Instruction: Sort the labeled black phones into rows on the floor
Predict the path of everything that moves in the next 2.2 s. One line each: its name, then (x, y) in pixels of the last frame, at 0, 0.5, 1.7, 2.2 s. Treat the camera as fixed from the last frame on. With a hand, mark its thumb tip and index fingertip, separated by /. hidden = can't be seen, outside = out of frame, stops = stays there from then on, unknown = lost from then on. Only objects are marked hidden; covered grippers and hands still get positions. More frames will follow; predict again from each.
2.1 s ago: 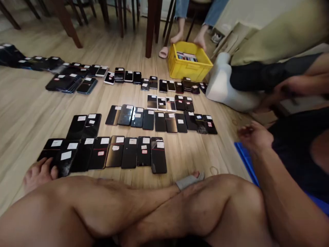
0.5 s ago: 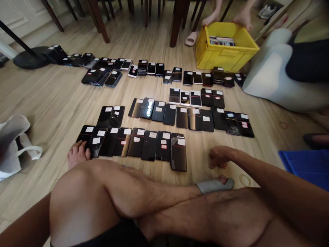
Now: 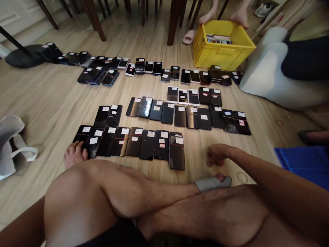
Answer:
right hand: (209, 166)/(218, 165) (208, 167)/(218, 165) (186, 150)/(191, 152) (175, 145)/(186, 149)

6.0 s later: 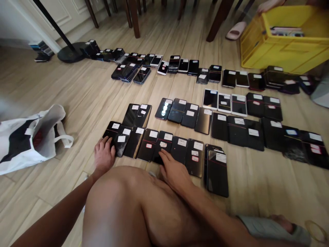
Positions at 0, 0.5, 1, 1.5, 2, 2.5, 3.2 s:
right hand: (165, 167)/(158, 153) (166, 168)/(159, 154) (166, 167)/(158, 154) (166, 167)/(158, 154) (188, 165)/(189, 151) (181, 155)/(188, 139) (176, 157)/(182, 138)

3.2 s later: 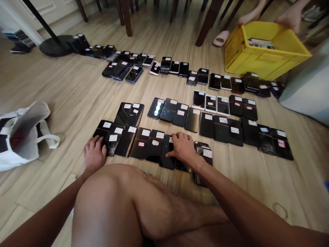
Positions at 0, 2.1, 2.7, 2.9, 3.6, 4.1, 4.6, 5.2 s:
black phone with white label: (168, 152) (220, 168) stops
black phone with white and pink labels: (140, 143) (140, 143) (138, 144) (138, 147) (132, 155) (222, 144) (241, 174) (236, 173)
right hand: (167, 154)/(173, 136) (222, 147)/(220, 148) (139, 145)/(147, 129) (139, 151)/(145, 133) (136, 154)/(135, 145) (232, 132)/(230, 126) (237, 156)/(236, 154) (217, 142)/(212, 142)

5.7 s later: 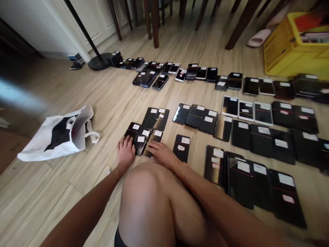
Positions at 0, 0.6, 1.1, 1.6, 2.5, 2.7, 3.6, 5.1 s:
plain black phone with white label: (154, 142) (163, 146) (167, 147) (167, 148) (167, 148) stops
cracked black phone with two labels: (141, 141) (141, 141) (153, 147) (154, 147) stops
black phone with red rubber band: (132, 132) (135, 135) (141, 139) stops
left hand: (133, 145)/(132, 138) (137, 150)/(136, 142) (146, 153)/(142, 145) (148, 153)/(145, 146) stops
right hand: (154, 156)/(146, 149) (161, 161)/(157, 148) (167, 164)/(162, 152) (168, 164)/(162, 153) unknown

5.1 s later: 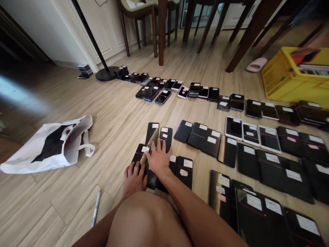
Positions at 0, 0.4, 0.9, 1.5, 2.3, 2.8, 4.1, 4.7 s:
black phone with two white labels: (166, 137) (166, 137) (166, 138) (168, 140) (166, 139) (165, 135) (201, 188) (201, 188)

